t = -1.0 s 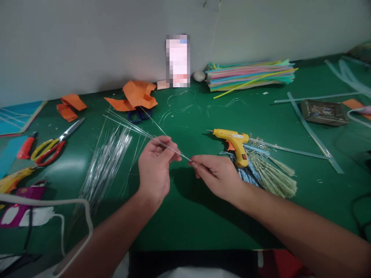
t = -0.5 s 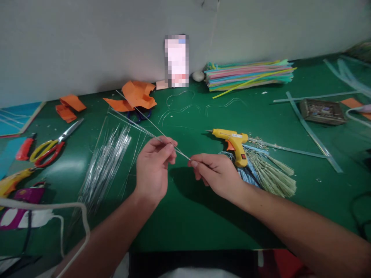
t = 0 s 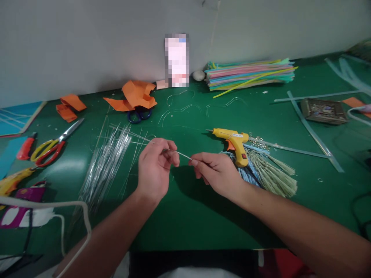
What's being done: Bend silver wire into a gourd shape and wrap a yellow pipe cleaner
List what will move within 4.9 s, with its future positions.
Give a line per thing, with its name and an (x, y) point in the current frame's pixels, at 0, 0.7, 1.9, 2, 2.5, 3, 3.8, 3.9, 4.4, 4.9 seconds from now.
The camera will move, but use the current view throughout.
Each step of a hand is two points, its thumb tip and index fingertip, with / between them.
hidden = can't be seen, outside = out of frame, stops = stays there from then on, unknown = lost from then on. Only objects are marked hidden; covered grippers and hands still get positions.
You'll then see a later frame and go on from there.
twisted bundle of silver wires: (171, 151) (172, 147) (168, 145) (168, 144) (168, 144) (169, 145) (169, 142) (169, 143) (169, 145) (167, 146)
left hand: (164, 140)/(169, 149) (158, 139)/(160, 141) (156, 133)/(149, 136) (157, 133)/(151, 132) (155, 135)/(155, 131) (156, 135)/(151, 133) (145, 130)/(149, 135) (139, 125)/(149, 137) (145, 136)/(151, 136) (141, 125)/(146, 136)

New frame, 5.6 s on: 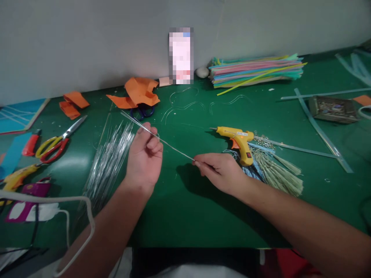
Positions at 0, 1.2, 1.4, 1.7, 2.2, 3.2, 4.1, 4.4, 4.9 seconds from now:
twisted bundle of silver wires: (169, 144) (171, 142) (172, 144) (174, 142) (174, 144) (175, 140) (173, 139) (171, 143) (168, 141)
left hand: (151, 126)/(146, 129) (152, 124)/(153, 127) (160, 128)/(156, 129) (159, 128)/(156, 128) (150, 124)/(149, 123) (147, 127)/(149, 129) (142, 122)/(145, 123) (134, 115)/(139, 120) (135, 112)/(136, 122)
right hand: (197, 163)/(193, 169) (200, 160)/(198, 166) (202, 159)/(202, 164) (203, 159)/(202, 166) (195, 159)/(194, 167) (207, 152)/(204, 156) (199, 156)/(197, 163) (198, 160)/(198, 169) (198, 162)/(198, 170)

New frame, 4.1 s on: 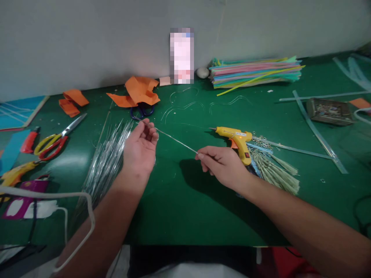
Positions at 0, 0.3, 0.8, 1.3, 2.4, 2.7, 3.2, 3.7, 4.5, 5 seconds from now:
left hand: (143, 121)/(146, 122) (135, 113)/(140, 118) (135, 111)/(136, 120) (140, 117)/(140, 120) (154, 123)/(154, 127) (150, 121)/(151, 126) (173, 131)/(172, 136) (132, 114)/(135, 115) (133, 118)/(133, 121) (130, 117)/(133, 120)
right hand: (198, 155)/(196, 162) (197, 158)/(197, 167) (197, 161)/(197, 169) (200, 154)/(199, 157) (196, 159)/(194, 163) (198, 156)/(195, 160) (200, 154)/(197, 159) (199, 157)/(195, 158) (202, 151)/(198, 151) (201, 153)/(197, 155)

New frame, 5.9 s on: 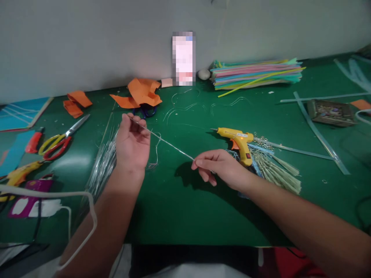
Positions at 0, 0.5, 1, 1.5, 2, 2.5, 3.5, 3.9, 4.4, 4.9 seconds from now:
twisted bundle of silver wires: (163, 141) (165, 141) (190, 151) (194, 150) (201, 153) (198, 197) (193, 200) (193, 196) (196, 202) (186, 188)
left hand: (124, 113)/(130, 117) (127, 117)/(131, 120) (188, 156)/(192, 151) (188, 157)/(192, 157) (197, 160)/(202, 161) (212, 168)/(210, 173) (208, 158)/(206, 164) (205, 156)/(203, 163) (208, 160)/(205, 165) (195, 151)/(189, 157)
right hand: (195, 162)/(193, 171) (196, 161)/(192, 160) (201, 154)/(197, 153) (212, 142)/(210, 137) (219, 135)/(219, 140) (211, 140)/(215, 145) (203, 145)/(208, 151) (205, 144)/(200, 143) (201, 147)/(203, 148) (206, 144)/(202, 140)

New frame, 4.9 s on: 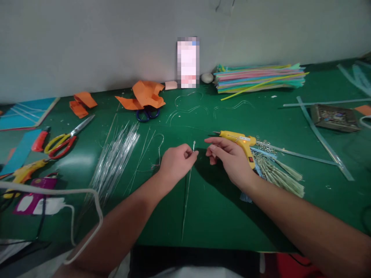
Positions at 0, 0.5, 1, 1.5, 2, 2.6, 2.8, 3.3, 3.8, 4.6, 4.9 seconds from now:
curved silver wire pieces: (182, 113) (182, 113) (182, 113) (182, 113) (182, 113) (182, 113) (182, 113) (192, 111) (191, 111) (195, 109) (194, 109)
yellow glue gun with orange trigger: (242, 142) (242, 142) (242, 142) (242, 142) (242, 142) (260, 137) stops
left hand: (198, 153)/(192, 159) (194, 166)/(194, 148) (197, 165)/(194, 156) (197, 156)/(197, 147) (178, 119)/(180, 115) (183, 108)/(186, 107) (184, 111)/(187, 109) (184, 111)/(186, 107) (184, 116)/(187, 113) stops
right hand: (209, 146)/(205, 142) (210, 146)/(207, 141) (209, 146)/(206, 142) (203, 153)/(200, 150) (211, 145)/(207, 144) (220, 136)/(216, 135) (217, 139)/(213, 137) (214, 141)/(210, 139) (209, 147)/(204, 145) (198, 178)/(185, 166) (199, 179)/(186, 168)

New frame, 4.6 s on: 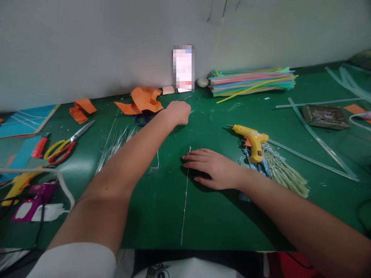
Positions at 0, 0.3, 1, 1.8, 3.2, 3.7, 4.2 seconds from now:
curved silver wire pieces: (191, 112) (190, 112) (193, 113) (192, 114) (177, 110) (186, 138) (171, 151)
left hand: (183, 122)/(185, 117) (184, 120)/(185, 116) (186, 120)/(188, 115) (183, 119)/(189, 116) (180, 106)/(182, 105) (188, 137)/(185, 138) (177, 145)/(175, 147)
right hand: (197, 179)/(183, 168) (197, 180)/(185, 170) (197, 179)/(186, 170) (198, 178)/(187, 170) (197, 181)/(188, 178) (201, 158)/(196, 155) (193, 181)/(187, 177)

